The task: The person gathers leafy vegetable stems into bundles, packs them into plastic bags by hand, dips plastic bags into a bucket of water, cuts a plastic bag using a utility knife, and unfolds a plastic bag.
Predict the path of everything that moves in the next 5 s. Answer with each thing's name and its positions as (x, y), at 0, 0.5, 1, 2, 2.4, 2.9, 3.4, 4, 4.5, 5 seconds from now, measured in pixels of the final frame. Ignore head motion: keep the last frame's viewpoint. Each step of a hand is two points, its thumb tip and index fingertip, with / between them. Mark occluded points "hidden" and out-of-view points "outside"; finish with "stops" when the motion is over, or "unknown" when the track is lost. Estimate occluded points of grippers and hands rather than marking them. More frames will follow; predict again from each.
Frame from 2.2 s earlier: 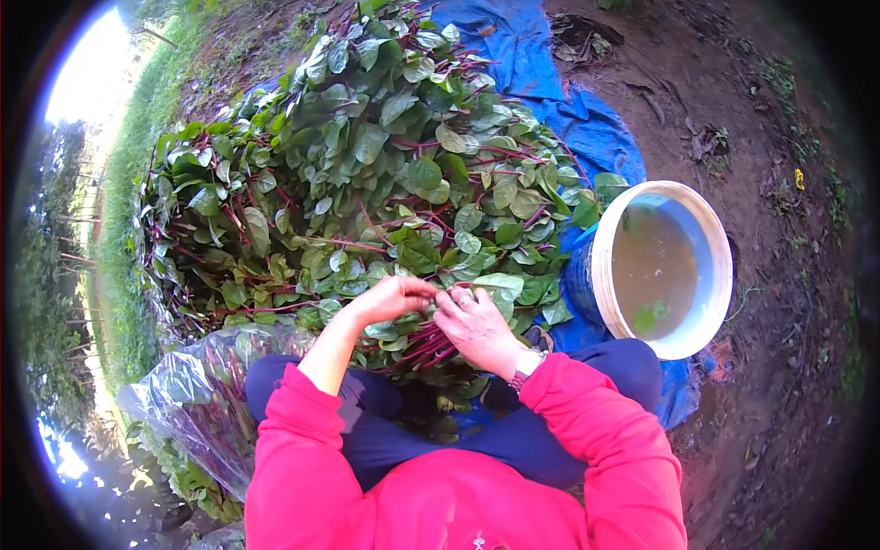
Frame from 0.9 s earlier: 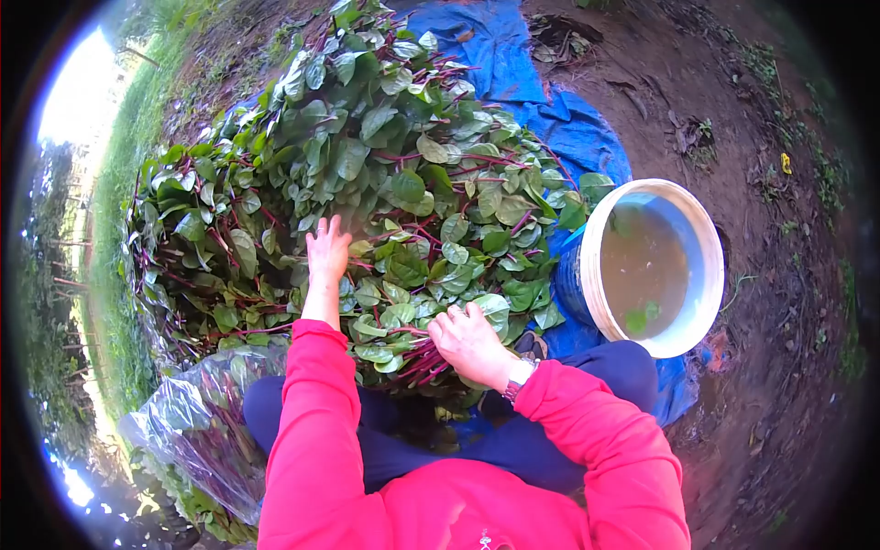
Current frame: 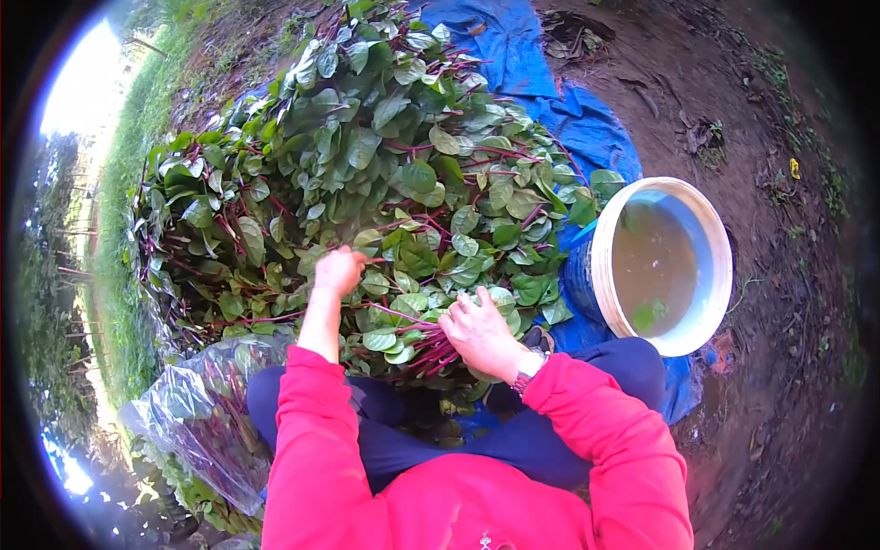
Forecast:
bunch of red-stemmed leafy greens: (421, 344) (421, 343) (425, 344) (422, 340) (441, 350) (442, 354) (425, 346) (424, 345) (428, 348) (443, 350)
left hand: (361, 266)/(361, 262) (403, 317)/(422, 307) (392, 257)/(396, 245) (435, 270)/(437, 267) (455, 247)/(438, 239) (461, 256)/(463, 249) (403, 263)/(413, 261) (418, 251)/(423, 234) (430, 311)/(448, 290) (450, 271)/(440, 258)

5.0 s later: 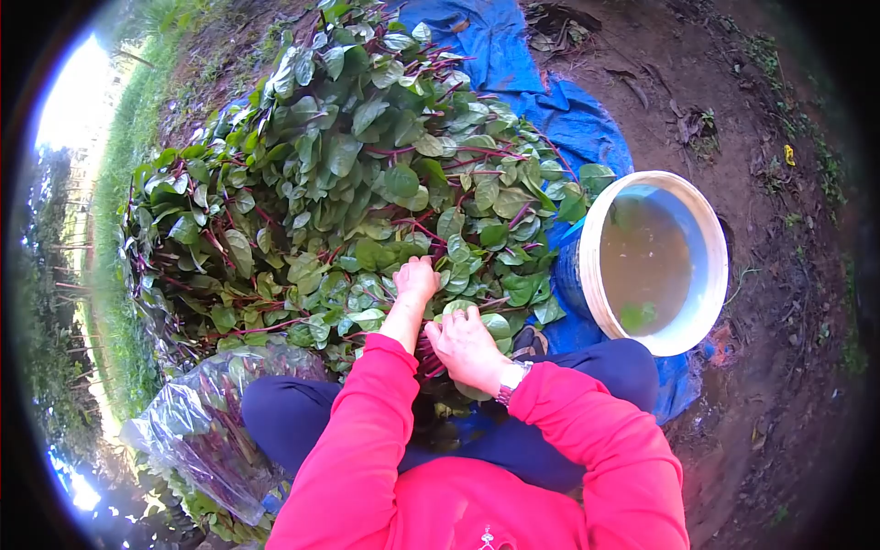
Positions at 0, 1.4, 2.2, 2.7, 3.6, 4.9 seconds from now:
bunch of red-stemmed leafy greens: (430, 357) (438, 360) (407, 363) (410, 355) (411, 348) (417, 354)
left hand: (438, 275)/(427, 261) (424, 265)/(424, 253) (323, 200)/(333, 181) (409, 322)/(432, 316) (413, 308)/(436, 300) (432, 318)/(446, 306)
right hand: (451, 348)/(442, 330) (454, 355)/(437, 336) (451, 349)/(435, 329) (440, 343)/(424, 325) stops

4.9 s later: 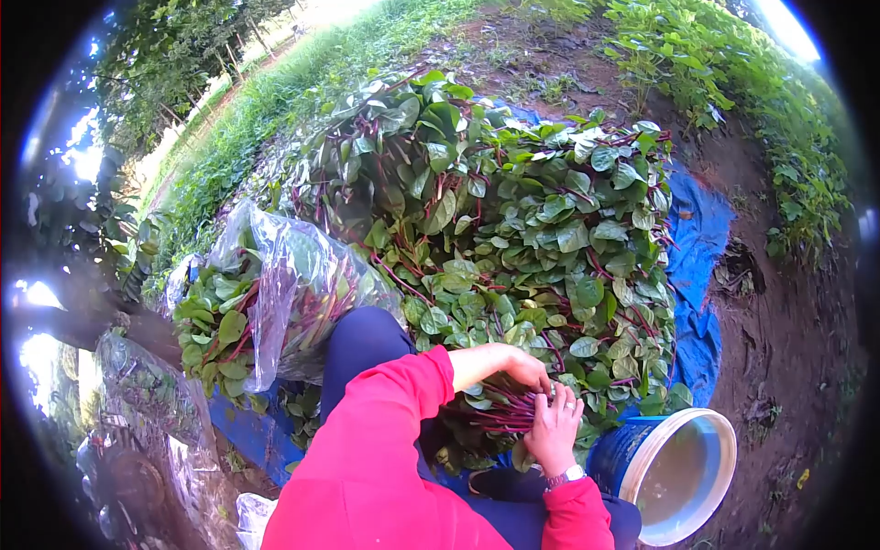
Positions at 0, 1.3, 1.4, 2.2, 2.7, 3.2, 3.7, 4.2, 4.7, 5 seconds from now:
bunch of red-stemmed leafy greens: (506, 407) (504, 410) (503, 411) (553, 356) (599, 264) (621, 231) (577, 73) (76, 207) (120, 270) (181, 287)
clear plastic bag of leafy greens: (282, 296) (282, 296) (282, 296) (282, 296) (282, 296) (282, 296) (282, 296) (282, 296) (274, 296) (255, 272)
left hand: (537, 395)/(548, 395) (544, 393)/(547, 392) (542, 394)/(544, 392) (554, 366)/(574, 339) (606, 271)/(616, 251) (627, 240)/(637, 220) (587, 92)/(556, 53) (57, 231)/(56, 219) (141, 262)/(138, 228) (208, 256)/(212, 234)
right hand: (538, 420)/(543, 395) (533, 423)/(542, 402) (532, 424)/(541, 403) (613, 385)/(651, 349) (653, 486)/(647, 483) (639, 494)/(637, 497) (648, 461)/(668, 459) (472, 279)/(477, 228) (289, 243)/(304, 231) (281, 180)/(284, 193)

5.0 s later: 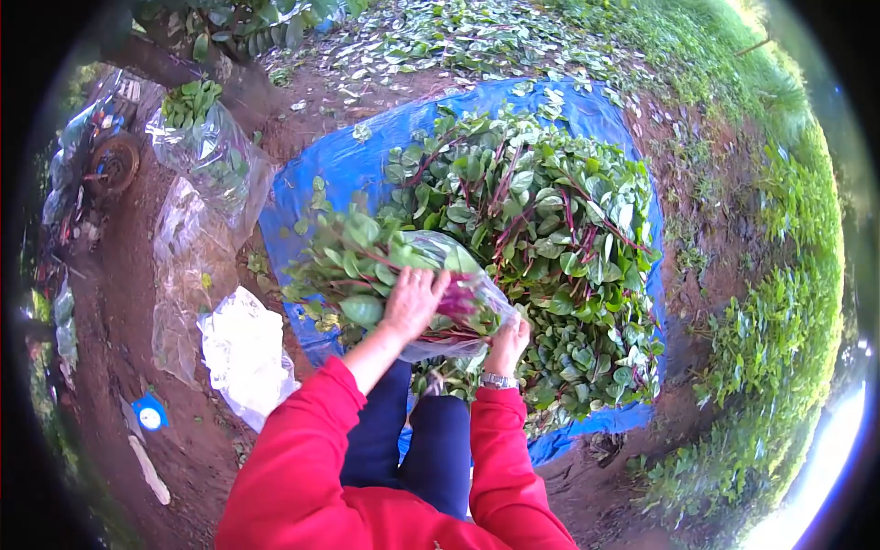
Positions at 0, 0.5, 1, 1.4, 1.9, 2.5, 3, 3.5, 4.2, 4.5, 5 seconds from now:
bunch of red-stemmed leafy greens: (385, 282) (412, 284) (452, 283) (437, 297) hidden hidden hidden hidden hidden hidden hidden
clear plastic bag of leafy greens: (443, 300) (449, 285) (481, 282) (455, 296) (425, 295) (437, 301) (418, 295) (432, 297) (310, 295) (206, 272) (198, 223)
left hand: (430, 293)/(442, 270) (486, 292)/(483, 271) (535, 294)/(536, 280) (433, 361)/(436, 360) (351, 319)/(355, 315) (387, 318)/(387, 316) (370, 292)/(363, 280) (345, 300)/(341, 301) (170, 281)/(187, 305) (87, 273)/(104, 285) (125, 188)/(130, 195)
right hand: (516, 312)/(509, 315) (522, 324)/(524, 319) (586, 301)/(583, 301) (565, 306)/(562, 306) (478, 309)/(486, 255) (404, 328)/(389, 300) (446, 301)/(459, 257) (497, 292)/(486, 300) (324, 285)/(349, 278) (164, 289)/(174, 309) (176, 225)/(179, 235)

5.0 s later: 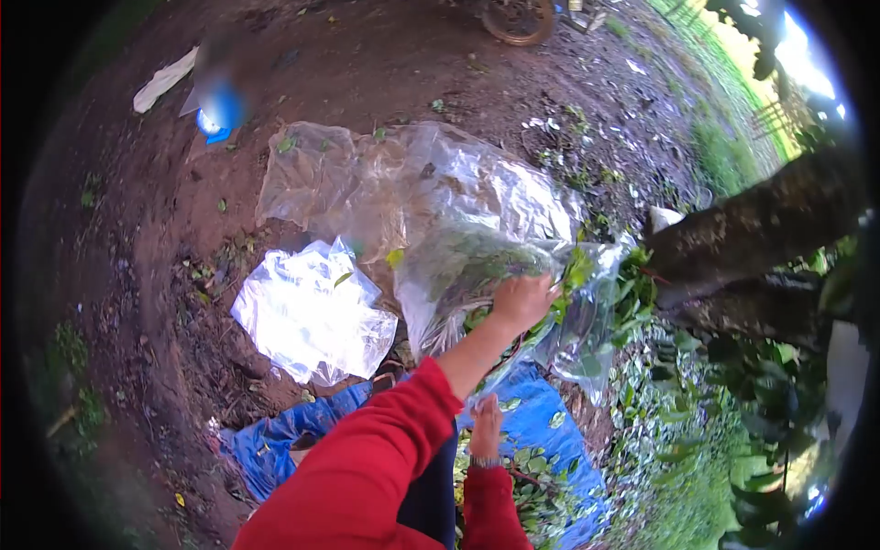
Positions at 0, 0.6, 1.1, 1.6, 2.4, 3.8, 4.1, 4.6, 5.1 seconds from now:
clear plastic bag of leafy greens: (474, 289) (446, 297) (498, 190) stops
empty clear plastic bag: hidden hidden (328, 308) (328, 308) (331, 313) (358, 495) outside (392, 541) (397, 545)
left hand: (558, 290)/(543, 285) (451, 394)/(450, 375) (388, 491)/(390, 484) (389, 484)/(392, 480) (378, 474)/(378, 471) (352, 545)/(349, 535) outside outside outside
right hand: (493, 396)/(481, 404) (524, 416)/(525, 415) (444, 423)/(451, 429) (368, 385)/(371, 382) (339, 341)/(339, 335) (351, 492)/(347, 485) (346, 534)/(342, 529) (350, 544)/(347, 537) (325, 529)/(323, 527)

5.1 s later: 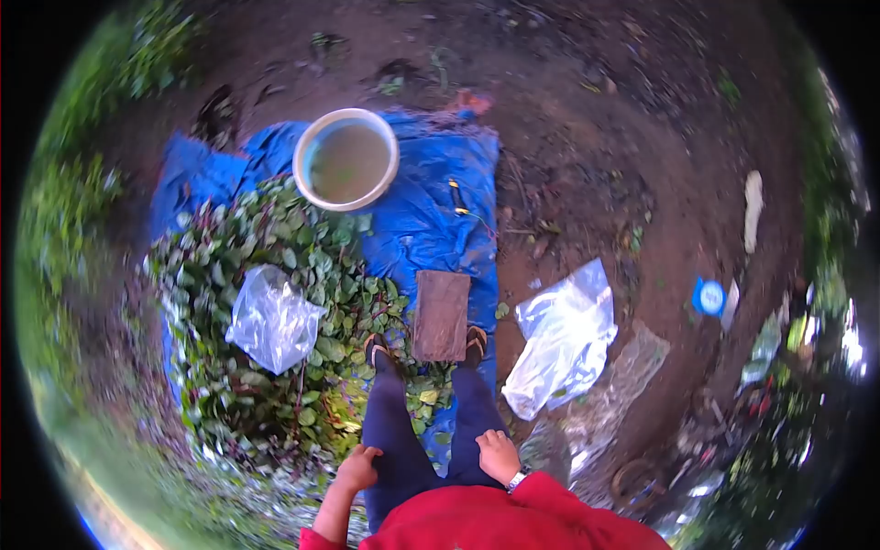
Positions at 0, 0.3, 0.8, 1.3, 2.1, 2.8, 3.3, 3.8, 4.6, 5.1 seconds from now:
empty clear plastic bag: (274, 319) (274, 319) (274, 319) (274, 319) (264, 322) (248, 315) (294, 352) (324, 393) (271, 261) (294, 259)
left hand: (370, 460)/(372, 448) (382, 467)/(385, 468) (344, 493)/(356, 486) (363, 471)/(372, 465) (337, 383)/(334, 378) (272, 328)/(270, 331) (244, 423)/(236, 411) (272, 497)/(273, 501) (292, 235)/(287, 231) (322, 253)/(319, 249)
right hand: (481, 451)/(478, 442) (498, 422)/(494, 423) (409, 425)/(407, 423) (336, 381)/(337, 382) (278, 303)/(280, 296) (254, 312)/(252, 310) (280, 272)/(311, 279) (298, 312)/(303, 320) (286, 215)/(293, 224) (334, 195)/(335, 184)

